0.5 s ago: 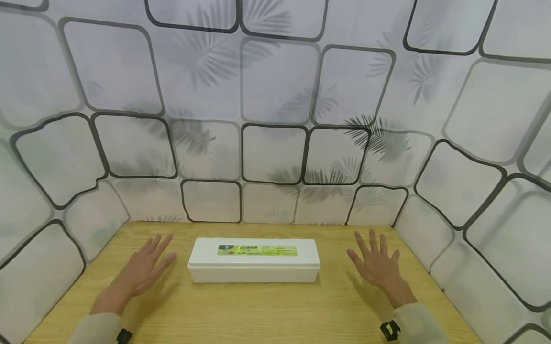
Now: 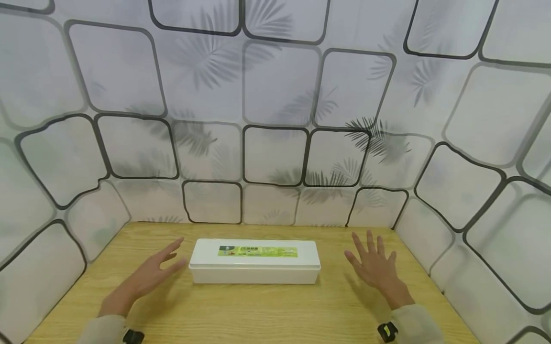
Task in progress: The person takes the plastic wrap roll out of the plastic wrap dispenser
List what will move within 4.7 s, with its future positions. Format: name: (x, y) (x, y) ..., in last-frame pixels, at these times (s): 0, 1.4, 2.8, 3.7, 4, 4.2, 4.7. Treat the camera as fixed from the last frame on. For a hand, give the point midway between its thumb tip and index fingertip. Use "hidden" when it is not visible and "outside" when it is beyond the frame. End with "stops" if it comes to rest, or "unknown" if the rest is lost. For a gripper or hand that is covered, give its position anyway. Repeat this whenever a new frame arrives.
left hand: (185, 248) (197, 256) (198, 262) stops

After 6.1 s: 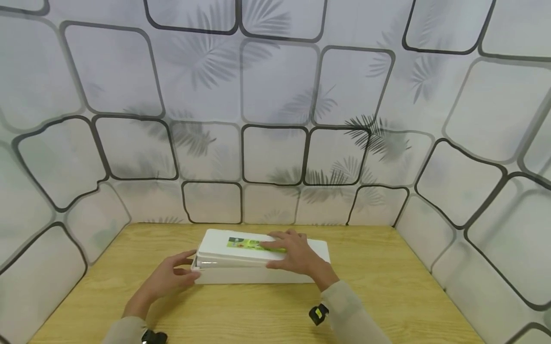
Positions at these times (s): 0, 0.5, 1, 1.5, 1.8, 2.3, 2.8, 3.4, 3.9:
white dispenser lid with green label: (263, 247) (273, 243) (286, 242) (298, 239) (306, 240) (320, 241) (334, 243) (348, 244) (356, 243)
right hand: (263, 254) (272, 251) (284, 249) (296, 245) (303, 245) (317, 245) (330, 247) (343, 248) (348, 247)

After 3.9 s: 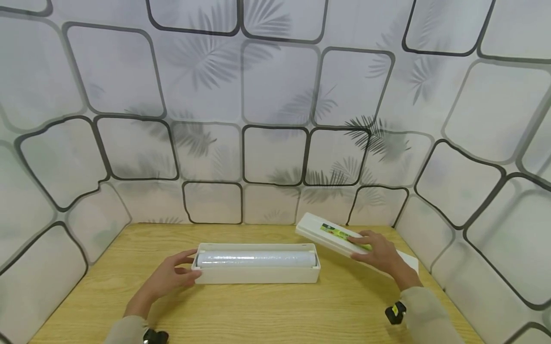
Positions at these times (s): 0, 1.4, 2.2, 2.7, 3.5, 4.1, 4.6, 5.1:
white dispenser lid with green label: (356, 244) (381, 255) (391, 258) (394, 261) (397, 262) (399, 265) stops
right hand: (348, 247) (370, 257) (380, 257) (384, 260) (387, 262) stops

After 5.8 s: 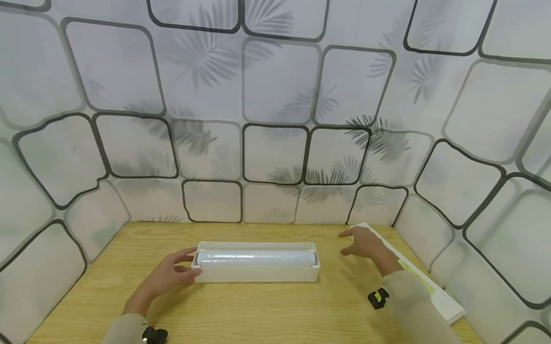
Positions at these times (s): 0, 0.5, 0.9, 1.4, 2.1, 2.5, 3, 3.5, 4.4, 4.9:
right hand: (339, 245) (322, 242) (315, 243) (305, 245) (297, 251) (293, 254) (291, 257) (288, 258) (284, 257) (282, 253)

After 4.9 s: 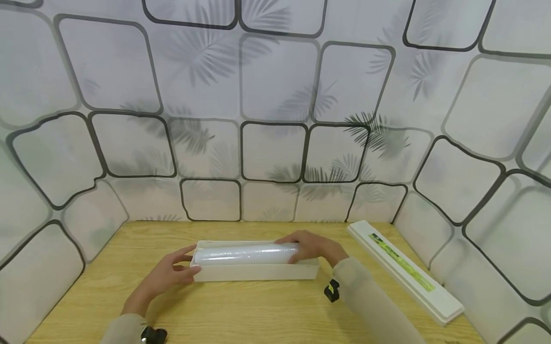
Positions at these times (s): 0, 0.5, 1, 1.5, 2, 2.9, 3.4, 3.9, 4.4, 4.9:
plastic wrap roll: (254, 255) (254, 254) (253, 254) (253, 253) (255, 252) (260, 256) (268, 257) (273, 259) (276, 258) (282, 253)
right hand: (282, 252) (281, 251) (282, 251) (282, 249) (285, 251) (293, 256) (300, 258) (305, 261) (307, 260) (313, 258)

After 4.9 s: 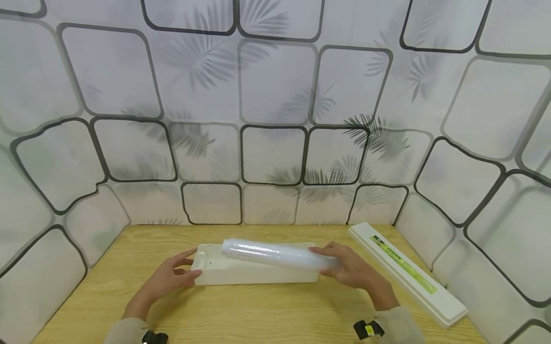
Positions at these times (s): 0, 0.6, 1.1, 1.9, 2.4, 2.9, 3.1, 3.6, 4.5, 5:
plastic wrap roll: (282, 255) (292, 249) (301, 246) (317, 240) (325, 238) (328, 238) (329, 238) (332, 240) (332, 245) (331, 248)
right hand: (313, 260) (323, 255) (331, 253) (345, 249) (350, 249) (353, 249) (354, 249) (356, 250) (355, 255) (355, 257)

